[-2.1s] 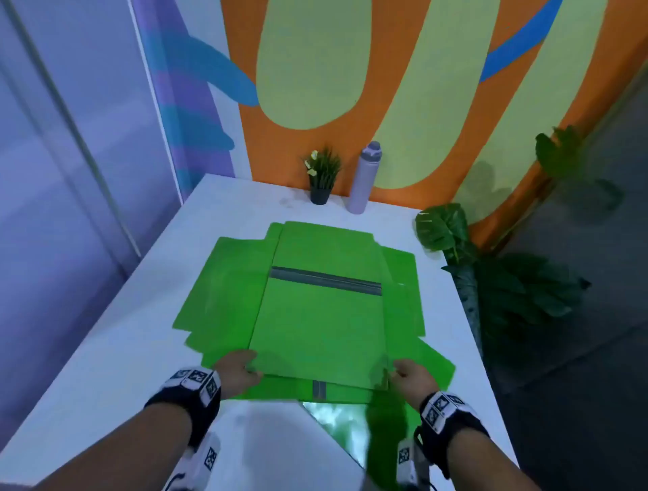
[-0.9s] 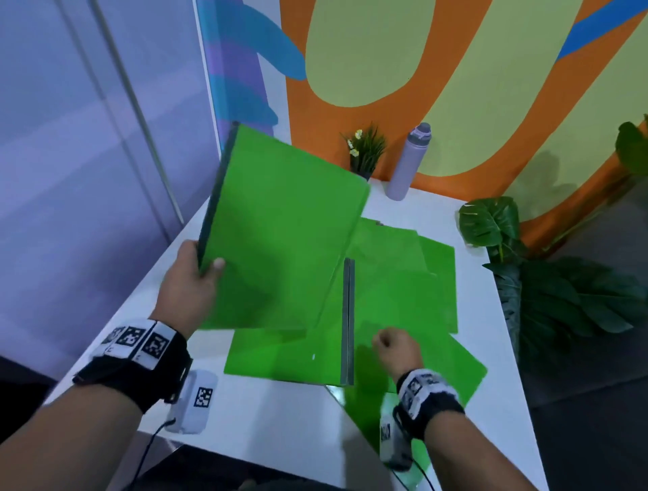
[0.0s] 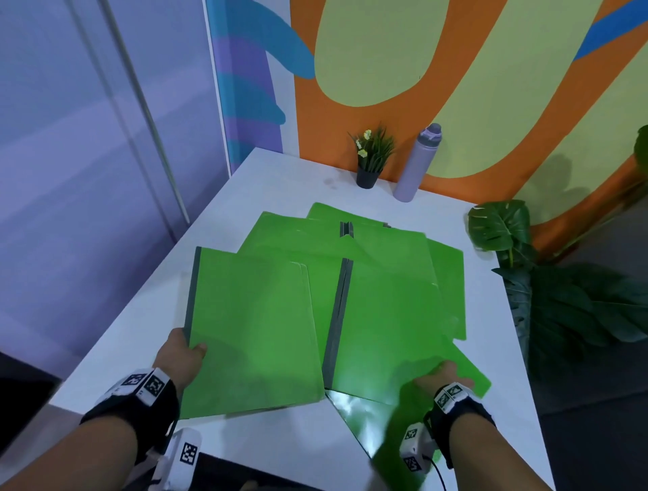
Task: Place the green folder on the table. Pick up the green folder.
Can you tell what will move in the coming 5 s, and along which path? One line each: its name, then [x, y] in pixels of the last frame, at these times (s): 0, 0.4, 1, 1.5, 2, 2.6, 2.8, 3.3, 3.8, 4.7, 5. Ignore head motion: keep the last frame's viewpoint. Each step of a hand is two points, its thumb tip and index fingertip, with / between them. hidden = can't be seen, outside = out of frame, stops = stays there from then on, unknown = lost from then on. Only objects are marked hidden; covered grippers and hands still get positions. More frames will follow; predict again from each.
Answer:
green folder with grey spine: [253, 330] [231, 291] [226, 242] hidden hidden hidden hidden hidden hidden hidden hidden
green folder with grey spine: [370, 329] [360, 302] [331, 261] [372, 313] [444, 372] [451, 339] [425, 315] [353, 316] [295, 358] [262, 349] [261, 349]
green folder with grey spine: [375, 423] [375, 423] [375, 423] [375, 423] [334, 339] [331, 354] [299, 336] [256, 351] hidden hidden hidden
green folder with grey spine: hidden hidden hidden hidden hidden [305, 265] [305, 265] [305, 265] [305, 265] [370, 321] [368, 321]
left hand: [202, 345]/[184, 338] [178, 310]/[163, 287] [244, 262]/[228, 237] [289, 314]/[296, 276] [318, 383]/[324, 367] [261, 293]/[266, 287] [233, 256]/[234, 255] [226, 356]/[220, 333] [250, 372]/[246, 362] [205, 379]/[196, 365] [204, 383]/[194, 370]
right hand: [415, 387]/[440, 375] [423, 328]/[434, 309] [395, 293]/[413, 267] [416, 324]/[431, 306] [489, 394]/[486, 378] [492, 372]/[490, 357] [466, 357]/[467, 339] [415, 345]/[427, 329] [385, 374]/[385, 360] [396, 378]/[414, 376] [394, 368]/[397, 364]

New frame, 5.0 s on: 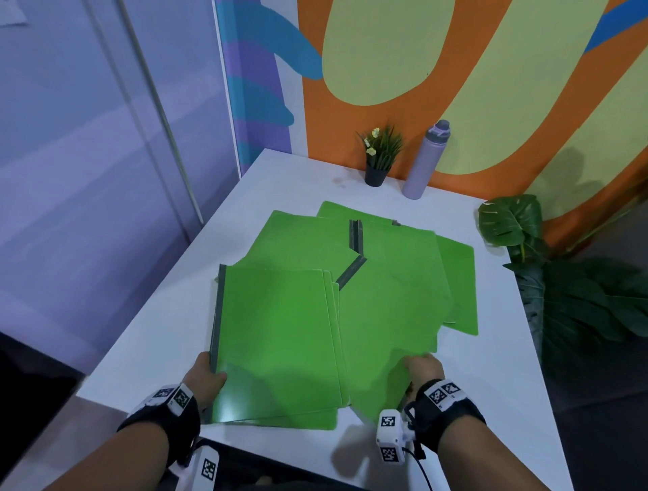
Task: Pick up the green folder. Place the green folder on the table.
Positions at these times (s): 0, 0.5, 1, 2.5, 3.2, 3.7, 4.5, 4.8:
green folder with grey spine: [276, 342] [219, 263] [254, 274] hidden hidden hidden hidden hidden
green folder with grey spine: [380, 316] [393, 236] [349, 279] [275, 296] [234, 257] [237, 228] hidden hidden
green folder with grey spine: [393, 253] hidden hidden [383, 327] [364, 306] [384, 217] [397, 314] [455, 326]
green folder with grey spine: [280, 229] [280, 229] [280, 229] [280, 229] [280, 229] [280, 229] [280, 229] [326, 312]
left hand: [221, 376]/[211, 364] [174, 314]/[166, 299] [243, 317]/[247, 300] [222, 302]/[218, 305] [196, 274]/[191, 265] [201, 256]/[191, 246] [325, 297]/[326, 301] [326, 354]/[316, 349]
right hand: [406, 362]/[409, 358] [481, 255]/[475, 241] [405, 295]/[421, 283] [376, 380]/[372, 372] [444, 318]/[446, 304] [452, 273]/[452, 257] [452, 328]/[469, 306] [509, 346]/[515, 325]

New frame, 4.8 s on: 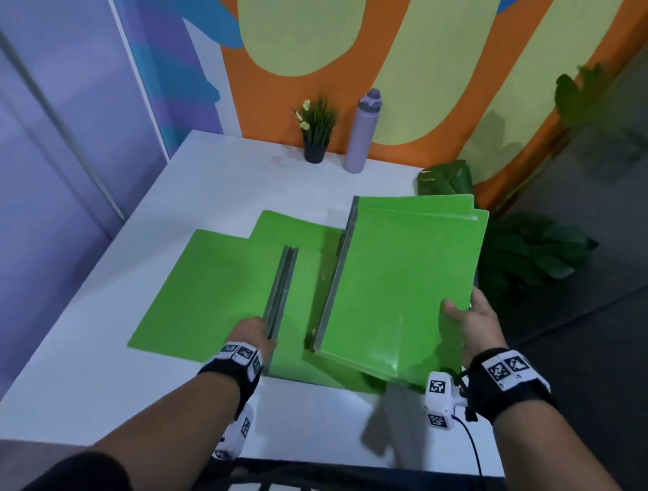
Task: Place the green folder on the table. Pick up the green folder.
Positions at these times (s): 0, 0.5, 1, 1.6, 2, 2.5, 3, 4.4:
green folder with grey spine: [397, 294] [395, 312] [369, 319] [338, 264] [287, 291] [227, 316] [194, 290] hidden
green folder with grey spine: [258, 299] [262, 297] [235, 313] [231, 231] hidden hidden hidden hidden
green folder with grey spine: [299, 233] [299, 233] [299, 233] [299, 233] [299, 233] [349, 281] [328, 240] [305, 277]
left hand: [274, 340]/[264, 337] [270, 344]/[254, 332] [222, 350]/[226, 335] [196, 278]/[210, 257] [223, 302]/[223, 301] [169, 335]/[168, 331] [138, 315]/[135, 311] [241, 312]/[236, 279]
right hand: [443, 306]/[447, 284] [439, 324]/[441, 300] [412, 322]/[422, 302] [387, 285]/[390, 274] [342, 289]/[358, 268] [382, 329]/[420, 330] [400, 269]/[400, 255] [350, 318]/[357, 274]

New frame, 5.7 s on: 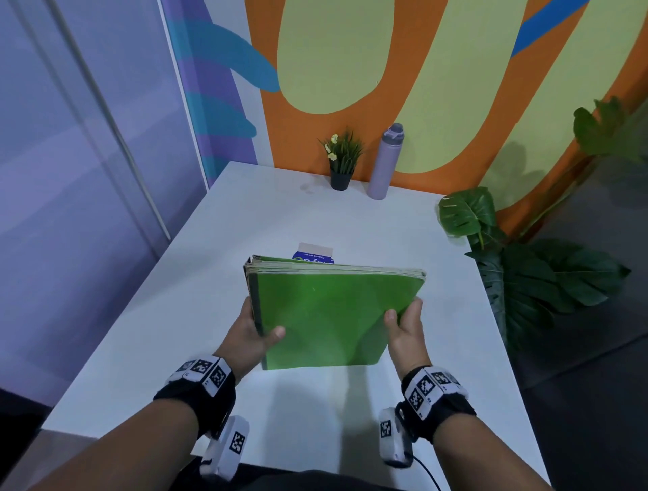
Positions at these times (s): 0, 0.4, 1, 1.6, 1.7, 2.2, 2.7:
green folder with grey spine: [332, 314] [343, 291] [322, 230] [370, 238] [384, 239] [400, 249] [390, 240]
left hand: [279, 332]/[273, 297] [285, 316]/[278, 305] [282, 271]/[270, 264] [292, 271]/[289, 270] [287, 284]/[276, 276] [258, 316]/[246, 298] [254, 318]/[240, 304]
right hand: [390, 313]/[393, 304] [400, 309]/[400, 307] [387, 286]/[377, 276] [375, 284]/[371, 281] [389, 280]/[389, 277] [403, 273]/[402, 273] [394, 263]/[397, 274]

